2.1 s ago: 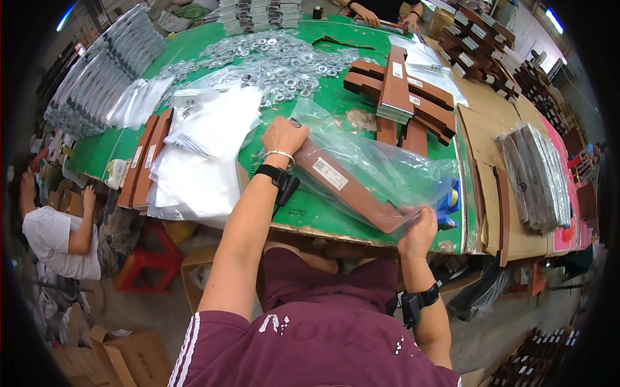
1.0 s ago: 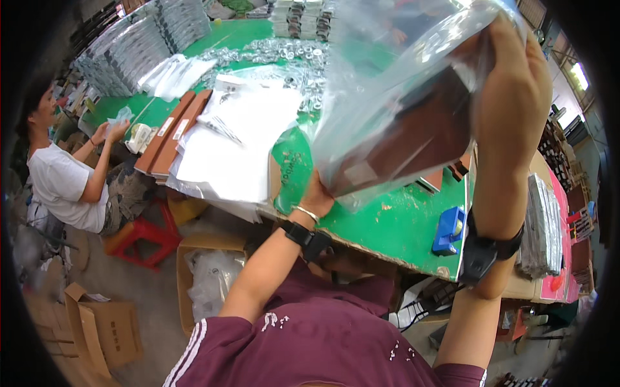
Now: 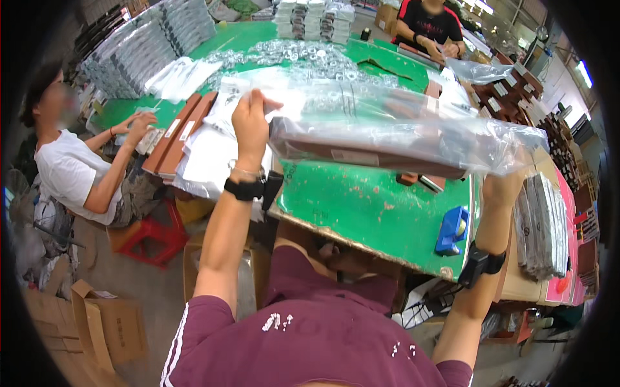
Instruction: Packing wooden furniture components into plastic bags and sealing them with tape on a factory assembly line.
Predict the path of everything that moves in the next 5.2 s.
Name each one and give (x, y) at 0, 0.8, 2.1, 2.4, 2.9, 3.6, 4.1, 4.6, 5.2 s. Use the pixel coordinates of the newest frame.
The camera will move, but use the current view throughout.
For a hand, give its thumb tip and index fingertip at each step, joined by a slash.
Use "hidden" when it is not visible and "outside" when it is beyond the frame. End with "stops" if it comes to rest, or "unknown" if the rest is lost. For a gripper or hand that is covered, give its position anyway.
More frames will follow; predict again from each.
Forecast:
clear plastic bag: (397, 131) (374, 199) (369, 199) (363, 193) (362, 191) (353, 193) stops
bundle of brown furniture legs with label: (368, 150) (351, 207) (348, 201) (344, 194) (341, 193) (332, 193) (335, 192) stops
left hand: (257, 92)/(270, 99) (325, 133)/(308, 144) (290, 188)/(286, 172) (286, 184)/(288, 174) (288, 179)/(289, 174) (287, 182)/(289, 182) (290, 187)/(291, 175) (293, 190)/(292, 178) (295, 189)/(295, 188)
right hand: (498, 145)/(500, 130) (446, 239)/(441, 232) (426, 231)/(426, 225) (382, 224)/(379, 204) (361, 191)/(345, 193) (323, 215)/(322, 182) (316, 227)/(307, 196) (315, 228)/(319, 189) (313, 229)/(306, 198)

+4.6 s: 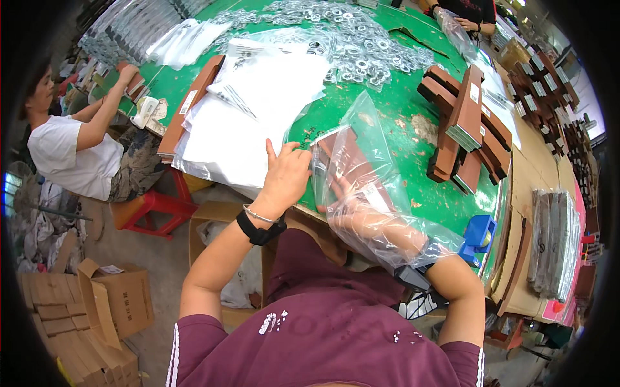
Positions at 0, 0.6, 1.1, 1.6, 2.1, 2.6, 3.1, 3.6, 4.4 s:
clear plastic bag: (373, 184) (372, 184) (373, 191) (392, 191) (380, 191) (370, 197) (381, 203) (384, 207) (398, 175)
bundle of brown furniture legs with label: (358, 178) (360, 180) (356, 179) (370, 194) (352, 215) (351, 217) (348, 219) (355, 220) (375, 189)
left hand: (307, 172)/(307, 159) (310, 171)/(309, 170) (295, 166)/(298, 163) (348, 133)/(331, 111) (331, 111)/(326, 120) (338, 116)/(327, 125) (330, 109)/(320, 120) (322, 103)/(317, 114) (312, 97)/(314, 108)
right hand: (330, 221)/(337, 173) (329, 224)/(322, 183) (351, 225)/(340, 189) (362, 206)/(375, 170) (360, 223)/(353, 183) (350, 189)/(350, 169) (419, 250)/(418, 214) (411, 263)/(450, 250) (448, 219)/(451, 219)

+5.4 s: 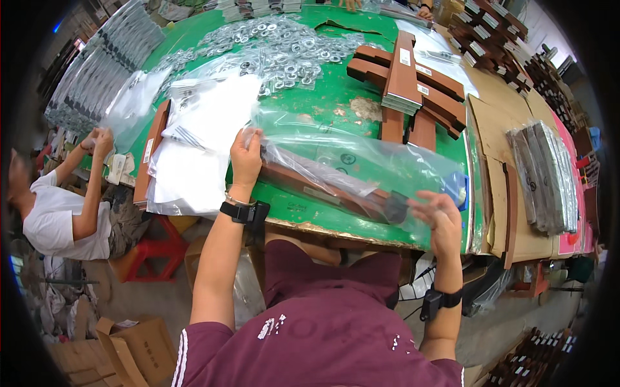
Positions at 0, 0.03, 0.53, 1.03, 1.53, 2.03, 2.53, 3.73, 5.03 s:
clear plastic bag: (349, 169) (349, 168) (337, 165) (352, 171) (355, 173) (346, 177) (375, 92) (365, 174) (358, 171)
bundle of brown furniture legs with label: (327, 187) (327, 186) (320, 183) (328, 190) (327, 188) (323, 192) (365, 144) (334, 184) (329, 184)
left hand: (257, 132)/(261, 129) (256, 133)/(260, 129) (261, 137)/(264, 134) (265, 128)/(266, 126) (252, 129)/(259, 133) (246, 130)/(256, 136) (245, 140)/(267, 136) (297, 103)/(290, 104) (303, 194)/(314, 154)
right hand: (434, 205)/(429, 202) (428, 201)/(421, 196) (332, 162)/(337, 158) (415, 191)/(411, 182) (406, 225)/(454, 189) (417, 205)/(418, 196) (471, 10)/outside (428, 218)/(438, 207) (375, 174)/(377, 174)

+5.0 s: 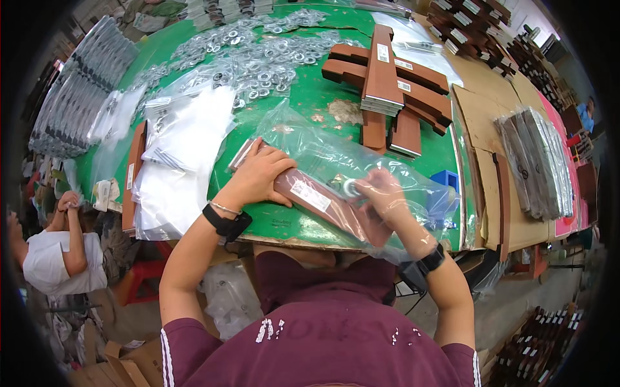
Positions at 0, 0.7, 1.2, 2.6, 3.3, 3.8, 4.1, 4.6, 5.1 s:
clear plastic bag: (339, 179) (333, 170) (331, 169) (342, 182) (345, 189) (341, 194) (336, 194) (343, 192) (343, 187)
bundle of brown furniture legs with label: (310, 195) (311, 190) (307, 192) (314, 198) (312, 203) (305, 209) (308, 211) (312, 203) (311, 201)
left hand: (285, 208)/(292, 166) (270, 147)/(250, 129) (266, 151)/(253, 132) (268, 138)/(254, 138) (263, 121)/(252, 132) (273, 121)/(256, 128) (278, 123)/(260, 128) (276, 120)/(259, 127) (278, 119)/(255, 121)
right hand: (357, 181)/(359, 179) (299, 167)/(291, 158) (294, 168)/(292, 157) (394, 246)/(399, 218) (413, 234)/(410, 236) (422, 215)/(425, 193) (418, 203)/(434, 181) (449, 213)/(453, 216) (424, 213)/(442, 195)

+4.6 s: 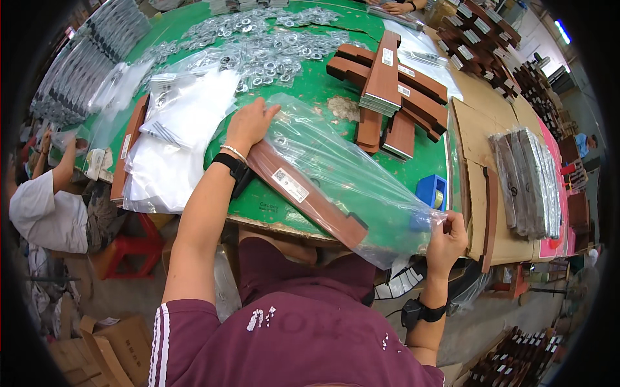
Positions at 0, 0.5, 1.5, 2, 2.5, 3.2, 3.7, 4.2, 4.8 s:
clear plastic bag: (334, 184) (335, 180) (328, 178) (326, 178) (328, 179) (331, 189) (325, 189) (327, 178) (320, 171)
bundle of brown furniture legs with label: (302, 193) (301, 191) (294, 184) (292, 184) (289, 184) (289, 172) stops
left hand: (278, 108)/(261, 112) (280, 107)/(257, 106) (358, 255)/(373, 218) (349, 261)/(368, 223) (337, 262)/(362, 239) (316, 253)/(335, 251) (321, 259)/(319, 261) (327, 260)/(314, 261) (302, 236)/(305, 226)
right hand: (436, 218)/(440, 221) (411, 215)/(431, 200) (379, 252)/(410, 238) (390, 234)/(396, 226) (396, 227)/(393, 224) (399, 266)/(406, 232) (398, 244)/(373, 235) (393, 229)/(390, 225) (372, 197)/(377, 205)

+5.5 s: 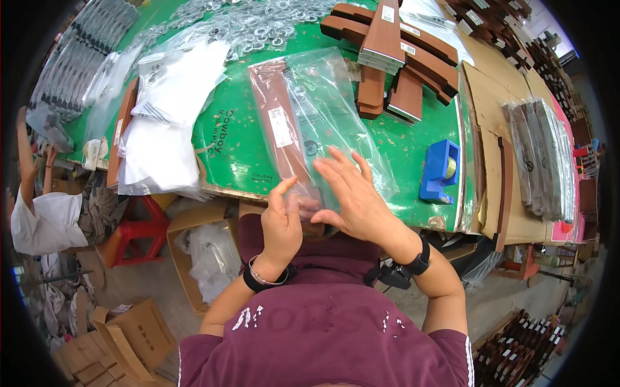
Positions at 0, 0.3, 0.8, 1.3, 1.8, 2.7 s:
left hand: (294, 195)/(293, 177) (297, 195)/(297, 179) (291, 196)/(296, 179) (328, 226)/(328, 182) (325, 223)/(330, 190) (338, 211)/(339, 181)
right hand: (319, 202)/(325, 167) (312, 207)/(325, 190) (309, 194)/(315, 185) (326, 173)/(330, 163) (382, 189)/(388, 187) (406, 169)/(417, 162)

